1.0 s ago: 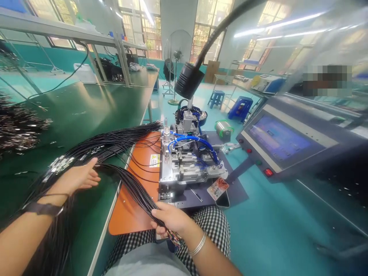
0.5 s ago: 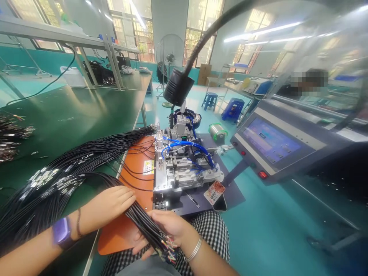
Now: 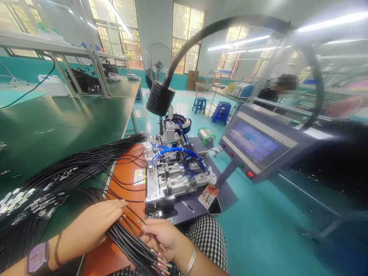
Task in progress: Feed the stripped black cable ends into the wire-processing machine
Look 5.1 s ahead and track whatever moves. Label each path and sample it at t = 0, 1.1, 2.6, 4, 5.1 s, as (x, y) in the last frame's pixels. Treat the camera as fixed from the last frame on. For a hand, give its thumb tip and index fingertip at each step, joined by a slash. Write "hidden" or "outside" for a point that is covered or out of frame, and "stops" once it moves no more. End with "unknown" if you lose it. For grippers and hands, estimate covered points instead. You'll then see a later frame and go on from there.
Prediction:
bundle of black cables with stripped ends: (95, 196) (99, 199) (107, 203) (113, 203) (114, 204)
single black cable: (136, 215) (148, 217) (146, 219) (151, 217) (152, 217)
left hand: (112, 219)/(129, 214) (141, 225)/(147, 222) (140, 230)/(141, 234) (142, 230)/(148, 224) (143, 237)/(151, 218)
right hand: (138, 225)/(141, 232) (157, 219)/(154, 220) (149, 220)/(146, 222) (155, 216)/(152, 221) (156, 222)/(153, 224)

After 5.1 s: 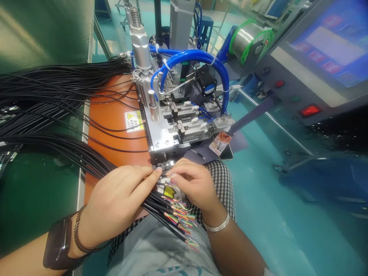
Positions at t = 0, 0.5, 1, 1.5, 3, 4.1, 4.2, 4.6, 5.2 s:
bundle of black cables with stripped ends: (86, 156) (97, 153) (100, 150) (99, 150) (99, 153) (94, 157) (94, 158) (86, 155) (77, 152)
single black cable: (162, 170) (164, 163) (163, 162) (164, 163) (165, 163) (156, 165) (157, 164) (123, 152) (123, 152)
left hand: (151, 193)/(159, 172) (152, 174)/(163, 166) (154, 175)/(165, 167) (153, 172)/(163, 166) (154, 174)/(172, 163) (143, 185)/(154, 172) (141, 188)/(154, 172) (133, 198)/(153, 175) (142, 186)/(152, 178)
right hand: (169, 176)/(165, 179) (174, 167)/(173, 169) (183, 170)/(174, 161) (177, 167)/(177, 167) (173, 160)/(175, 165) (173, 160)/(175, 164) (173, 160)/(175, 164) (174, 189)/(164, 182) (174, 187)/(168, 182)

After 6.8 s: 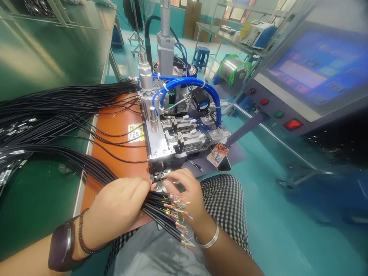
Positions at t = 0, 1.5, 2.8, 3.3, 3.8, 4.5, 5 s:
bundle of black cables with stripped ends: (92, 166) (96, 161) (104, 163) (102, 162) (103, 162) (90, 163) (84, 160)
single black cable: (155, 182) (161, 173) (162, 173) (161, 172) (161, 175) (157, 175) (122, 161)
left hand: (152, 197)/(146, 196) (147, 185)/(169, 174) (150, 187)/(168, 172) (150, 187)/(169, 171) (147, 184)/(155, 178) (145, 195)/(153, 183) (143, 188)/(149, 183)
right hand: (164, 185)/(161, 183) (172, 174)/(174, 176) (173, 169)/(172, 171) (172, 170)/(172, 173) (172, 168)/(171, 170) (174, 172)/(172, 175) (171, 194)/(162, 195)

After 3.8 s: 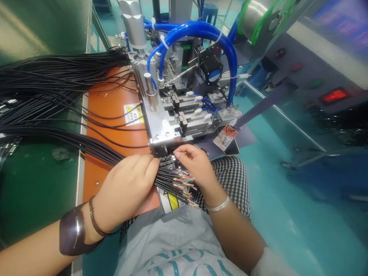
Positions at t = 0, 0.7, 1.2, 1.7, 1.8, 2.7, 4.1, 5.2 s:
bundle of black cables with stripped ends: (93, 147) (78, 149) (72, 145) (69, 147) (71, 148) (72, 147) (75, 144) (84, 144)
single black cable: (163, 160) (163, 160) (125, 144) stops
single black cable: hidden hidden hidden (164, 169) (164, 168) (159, 164) (161, 164) (164, 160)
left hand: (148, 170)/(156, 164) (147, 181)/(155, 169) (145, 174)/(151, 169) (152, 179)/(160, 169) (154, 181)/(161, 166) (145, 178)/(155, 170) (149, 175)/(153, 176) (158, 187)/(162, 162)
right hand: (175, 153)/(174, 155) (178, 157)/(175, 159) (175, 181)/(165, 183) (176, 172)/(170, 171) (176, 169)/(170, 168) (174, 166)/(170, 168) (167, 164)/(162, 169) (172, 165)/(168, 165)

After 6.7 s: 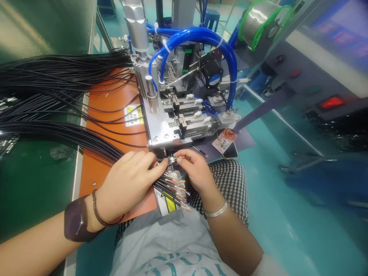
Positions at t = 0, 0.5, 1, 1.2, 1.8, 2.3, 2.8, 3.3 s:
bundle of black cables with stripped ends: (91, 142) (94, 142) (95, 144) (92, 145) (88, 152) (83, 147) (80, 147) (80, 146)
single black cable: (164, 160) (163, 159) (163, 159) (163, 160) (160, 162) (127, 145) hidden hidden
left hand: (153, 168)/(166, 162) (153, 169)/(171, 160) (152, 171)/(173, 159) (154, 170)/(169, 161) (147, 181)/(154, 171) (144, 180)/(152, 172) (148, 177)/(163, 162) (144, 174)/(153, 171)
right hand: (176, 158)/(175, 157) (176, 157)/(175, 160) (175, 158)/(176, 161) (175, 157)/(171, 153) (176, 156)/(178, 158) (172, 180)/(165, 181) (175, 166)/(170, 169) (174, 169)/(170, 169)

